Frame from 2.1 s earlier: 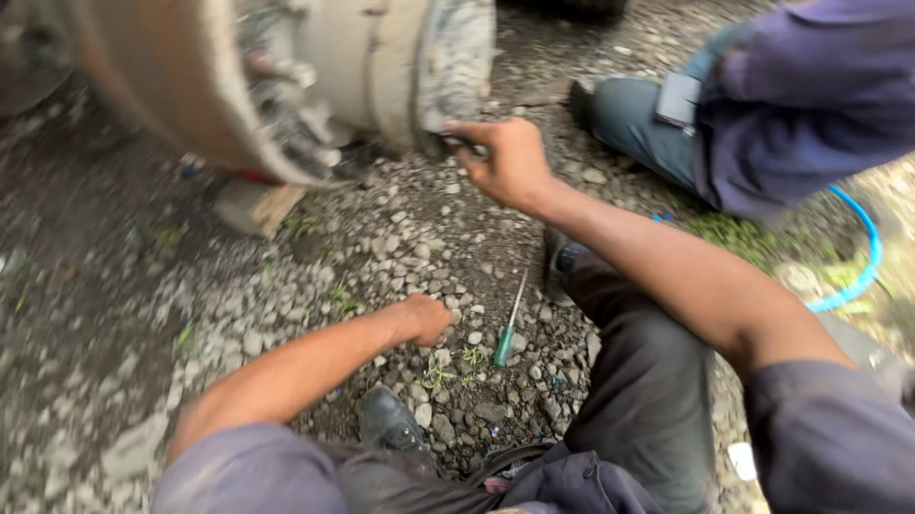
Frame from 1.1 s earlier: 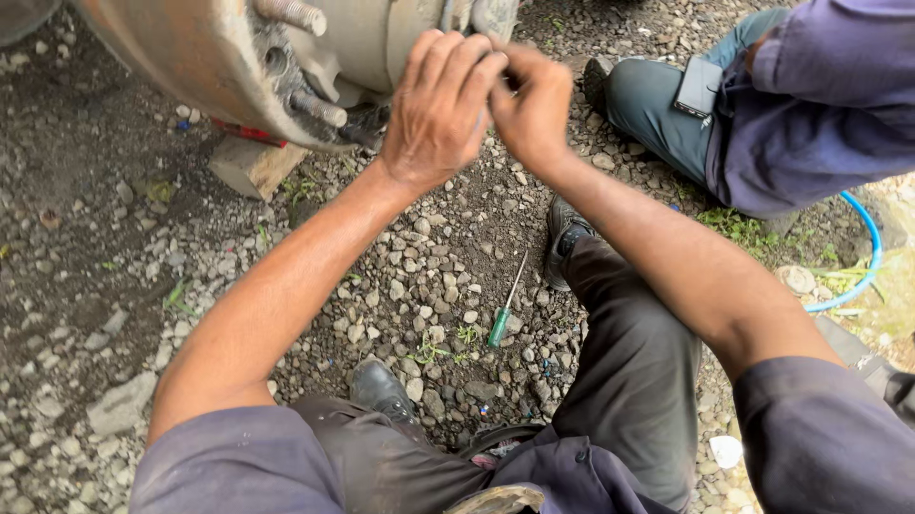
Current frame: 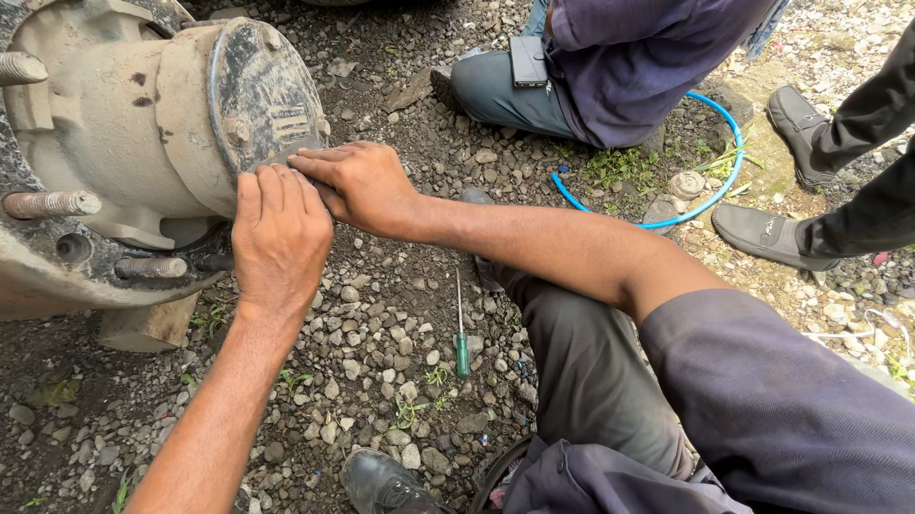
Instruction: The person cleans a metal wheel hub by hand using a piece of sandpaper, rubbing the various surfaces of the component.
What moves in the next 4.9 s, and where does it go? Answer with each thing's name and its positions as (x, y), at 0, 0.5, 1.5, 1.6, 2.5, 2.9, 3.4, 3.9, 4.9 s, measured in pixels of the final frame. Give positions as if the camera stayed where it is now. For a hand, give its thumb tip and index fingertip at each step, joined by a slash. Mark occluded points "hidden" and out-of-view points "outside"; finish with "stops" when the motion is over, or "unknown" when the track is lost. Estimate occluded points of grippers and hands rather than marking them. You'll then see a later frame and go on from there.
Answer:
gray piece of sandpaper: (283, 160) (279, 163) (296, 152) (284, 160) (278, 151) (306, 165) (297, 163) (292, 148) (287, 156)
left hand: (296, 198)/(280, 169) (305, 198)/(290, 168) (308, 195)/(281, 169) (308, 201)/(284, 177) (304, 190)/(280, 165) (305, 198)/(286, 174) (310, 193)/(297, 165) (300, 172)/(285, 156) (307, 188)/(296, 170)
right hand: (318, 189)/(297, 158) (325, 191)/(301, 162) (316, 175)/(291, 158) (329, 179)/(293, 163) (298, 170)/(282, 153) (332, 177)/(308, 153) (333, 176)/(317, 150) (325, 183)/(312, 138) (358, 191)/(314, 113)

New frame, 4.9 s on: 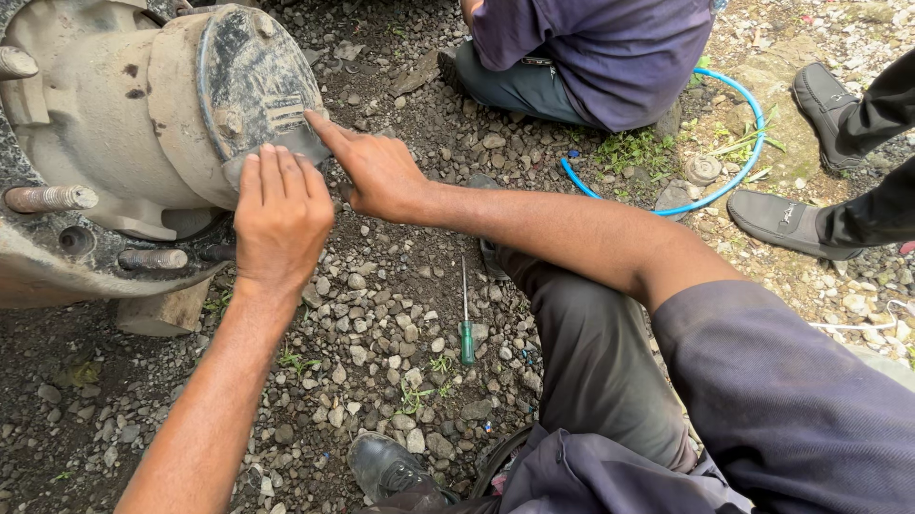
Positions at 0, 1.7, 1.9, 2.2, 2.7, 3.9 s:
gray piece of sandpaper: (286, 147) (355, 143) (354, 137) (330, 138) (304, 152) (336, 145)
left hand: (307, 180)/(296, 161) (312, 128)/(315, 138) (305, 135)/(305, 140) (312, 160)/(308, 144) (322, 181)/(314, 163) (351, 177)/(329, 171)
right hand: (361, 182)/(313, 104) (381, 155)/(363, 110) (374, 156)/(370, 124) (377, 163)/(373, 129) (384, 160)/(357, 116) (404, 156)/(352, 103)

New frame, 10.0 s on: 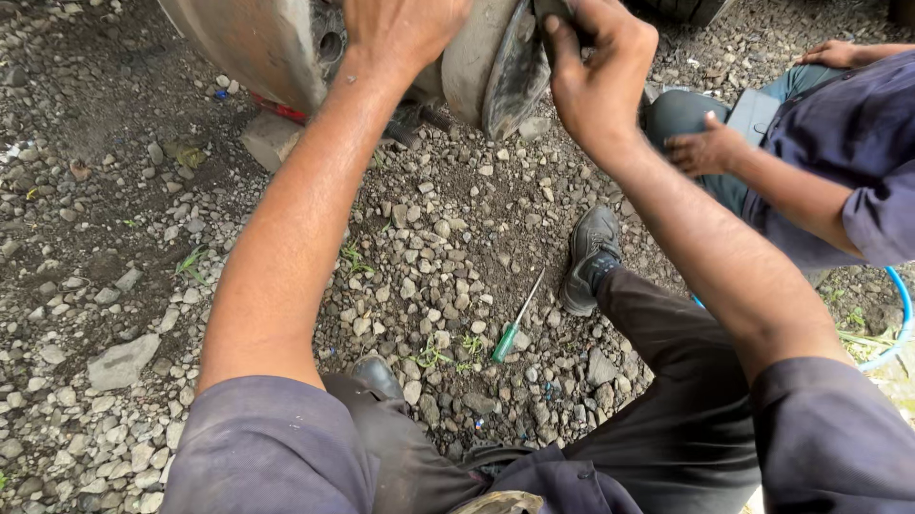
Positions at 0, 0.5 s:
right hand: (559, 19)/outside (536, 73)/(527, 35)

